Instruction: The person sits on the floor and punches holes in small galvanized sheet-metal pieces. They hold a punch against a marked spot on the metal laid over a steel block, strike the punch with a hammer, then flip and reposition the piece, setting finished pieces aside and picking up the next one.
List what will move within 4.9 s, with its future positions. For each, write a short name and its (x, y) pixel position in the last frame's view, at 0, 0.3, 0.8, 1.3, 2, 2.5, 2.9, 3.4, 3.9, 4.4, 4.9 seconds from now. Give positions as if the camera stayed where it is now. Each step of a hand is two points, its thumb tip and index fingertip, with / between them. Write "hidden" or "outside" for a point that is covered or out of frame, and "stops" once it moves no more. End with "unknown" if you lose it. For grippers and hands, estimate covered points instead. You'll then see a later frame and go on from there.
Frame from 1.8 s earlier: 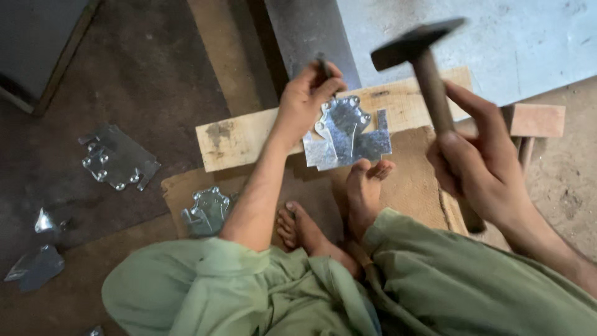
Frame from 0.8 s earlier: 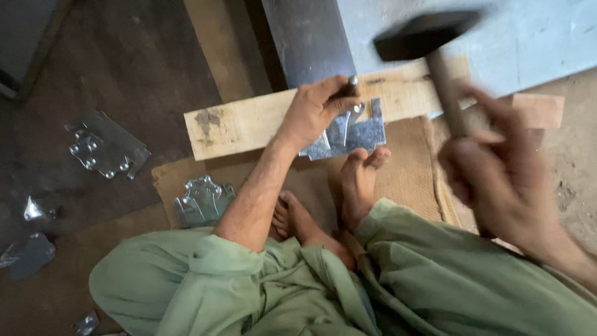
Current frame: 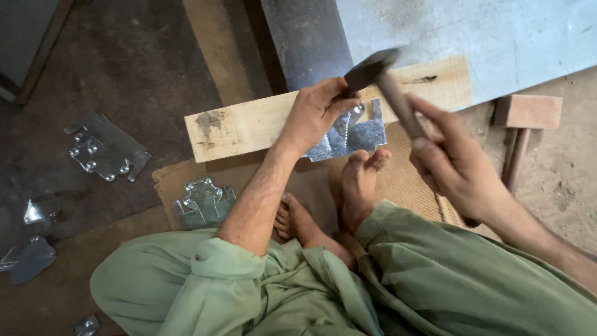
steel hammer with wooden handle: (403, 107) (446, 115) (401, 108) (385, 118) (445, 172) (432, 174) (432, 174) (432, 174) (432, 174) (432, 181) (431, 187)
dark steel punch: (348, 92) (325, 71) (329, 97) (323, 88) (322, 65) (255, 80) (155, 186) (64, 185) (24, 176) (195, 56) (296, 47)
shaped galvanized sheet-metal piece: (346, 132) (346, 132) (346, 132) (346, 132) (341, 124) (305, 131) (195, 214) (200, 206) stops
shaped galvanized sheet-metal piece: (108, 148) (108, 148) (108, 148) (108, 148) (108, 148) (108, 148) (108, 148) (108, 148) (84, 137) (283, 83) (326, 115)
left hand: (358, 103)/(357, 93) (336, 86)/(338, 77) (341, 105)/(342, 94) (338, 102)/(338, 85) (335, 87)/(318, 74) (283, 105)/(264, 91) (187, 184)/(174, 181) (87, 147)/(61, 177) (41, 135)/(20, 154) (234, 57)/(220, 63) (319, 68)/(297, 58)
right hand: (437, 143)/(440, 102) (464, 155)/(463, 100) (432, 143)/(428, 94) (418, 156)/(405, 113) (431, 190)/(437, 187) (347, 162)/(350, 163) (331, 158)/(334, 162) (294, 168)/(300, 174) (425, 135)/(416, 145) (414, 74)/(406, 77) (404, 200)/(419, 195)

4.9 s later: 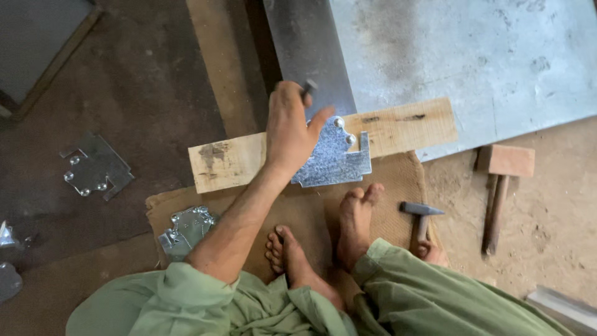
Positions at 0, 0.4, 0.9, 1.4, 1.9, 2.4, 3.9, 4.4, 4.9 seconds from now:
steel hammer with wooden handle: (423, 226) (434, 223) (572, 164) (419, 173) (396, 175) (402, 171) (369, 143) (412, 174) (375, 182)
dark steel punch: (307, 91) (356, 117) (356, 126) (346, 111) (343, 110) (333, 103) (314, 123) (310, 143) (287, 120)
shaped galvanized sheet-metal piece: (332, 155) (345, 167) stops
left hand: (327, 111)/(307, 101) (365, 134)/(368, 121) (365, 136)/(363, 128) (358, 121)/(352, 117) (356, 120)/(352, 117) (343, 113)/(341, 104) (322, 130)/(320, 121) (321, 151)/(318, 143) (313, 122)/(305, 119)
right hand: (398, 238)/(412, 234) (422, 241)/(430, 237) (516, 215)/(503, 224) (431, 206)/(432, 171) (409, 212)/(408, 177) (420, 207)/(418, 173) (404, 172)/(390, 147) (437, 220)/(431, 174) (397, 214)/(388, 178)

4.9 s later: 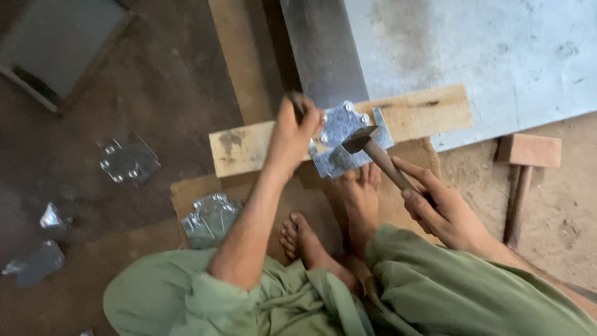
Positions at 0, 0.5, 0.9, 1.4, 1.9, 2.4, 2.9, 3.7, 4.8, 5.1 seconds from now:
steel hammer with wooden handle: (386, 166) (367, 167) (420, 192) (344, 166) (409, 207) (409, 207) (409, 207) (410, 203) (388, 139) (392, 147)
dark steel punch: (298, 106) (327, 102) (294, 91) (294, 132) (299, 111) (294, 102) (290, 102) (299, 76) (335, 82) (344, 86)
shaped galvanized sheet-metal piece: (347, 138) (350, 137) (327, 116) (338, 117) (337, 116) (330, 119) (328, 118) (344, 129) stops
left hand: (324, 108)/(317, 105) (341, 123)/(333, 100) (315, 100)/(304, 90) (321, 128)/(310, 129) (316, 111)/(307, 102) (315, 99)/(306, 96) (315, 104)/(307, 99) (310, 78)/(305, 67) (344, 86)/(346, 66) (353, 99)/(356, 81)
right hand: (407, 196)/(398, 161) (389, 193)/(378, 162) (429, 217)/(432, 193) (364, 176)/(360, 156) (374, 115)/(373, 103) (344, 120)/(358, 83) (344, 128)/(357, 88) (441, 232)/(459, 221) (403, 172)/(402, 187) (407, 177)/(409, 192)

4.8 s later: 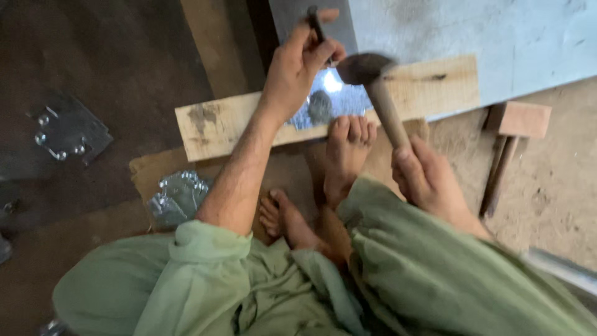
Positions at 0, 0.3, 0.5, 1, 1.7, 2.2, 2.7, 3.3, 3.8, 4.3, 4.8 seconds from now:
steel hammer with wooden handle: (386, 112) (387, 119) (398, 116) (475, 78) (475, 76) (417, 92) (397, 98) (409, 96) (460, 98) (408, 91) (413, 97)
dark steel punch: (320, 35) (331, 41) (342, 49) (348, 55) (350, 56) (349, 57) (351, 58) (353, 59) (353, 65) (353, 69) (353, 71)
left hand: (332, 41)/(334, 13) (342, 58)/(346, 34) (349, 61)/(354, 38) (356, 69)/(357, 50) (356, 69)/(353, 52) (356, 67)/(354, 49) (358, 75)/(354, 55) (357, 78)/(350, 61) (357, 82)/(352, 61) (356, 88)/(351, 67) (356, 90)/(352, 65)
right hand: (396, 148)/(393, 164) (398, 151)/(399, 167) (412, 153)/(410, 170) (453, 130)/(447, 149) (466, 119)/(443, 148) (445, 123)/(432, 151) (454, 120)/(444, 157) (458, 133)/(447, 169) (481, 123)/(459, 160) (465, 125)/(453, 162) (461, 136)/(451, 176)

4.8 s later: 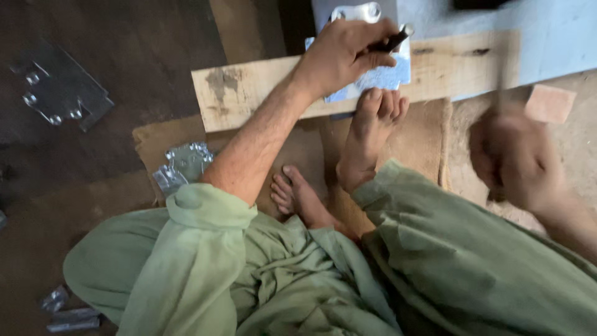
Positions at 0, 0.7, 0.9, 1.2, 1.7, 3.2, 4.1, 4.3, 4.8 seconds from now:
steel hammer with wooden handle: (502, 70) (495, 67) (502, 76) (511, 74) (552, 68) (432, 98) (395, 101) (435, 71) (414, 52)
dark steel punch: (396, 40) (398, 44) (397, 48) (397, 49) (398, 51) outside (342, 11) (346, 14) (350, 22)
left hand: (396, 62)/(395, 33) (398, 69)/(395, 41) (399, 71)/(395, 43) (399, 73)/(398, 43) (397, 77)/(397, 45) outside (360, 25)/(352, 16) (359, 33)/(355, 22) (364, 39)/(358, 27)
right hand: (519, 118)/(497, 159) (518, 127)/(498, 153) (511, 132)/(496, 169) (517, 127)/(497, 168) (532, 128)/(503, 163) (454, 142)/(441, 124) (420, 143)/(415, 106) (459, 130)/(461, 86) (460, 119)/(452, 69)

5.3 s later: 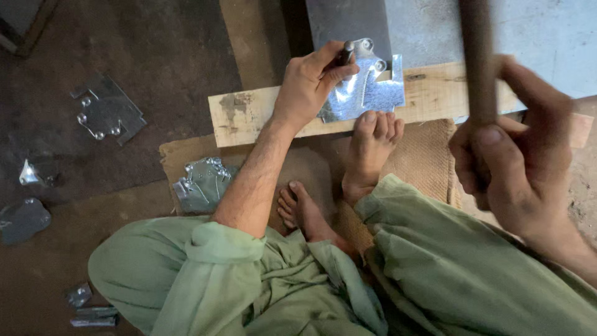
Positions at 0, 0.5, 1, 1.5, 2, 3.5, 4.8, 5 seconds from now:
steel hammer with wooden handle: (479, 61) (416, 79) (454, 89) (434, 73) (448, 113) (416, 104) (435, 103) (450, 117)
dark steel punch: (345, 56) (340, 60) (350, 62) (351, 64) (347, 57) (349, 80) (358, 86) (359, 88)
left hand: (355, 72)/(352, 58) (355, 73)/(352, 58) (358, 76)/(355, 57) (361, 83)/(353, 64) (357, 73)/(353, 61) (365, 94)/(359, 74) (364, 102)/(361, 81) (366, 104)/(361, 82)
right hand: (479, 122)/(485, 60) (450, 142)/(442, 97) (463, 139)/(466, 91) (460, 146)/(457, 96) (472, 172)/(475, 123) (461, 162)/(459, 114) (466, 172)/(468, 122) (473, 169)/(486, 120)

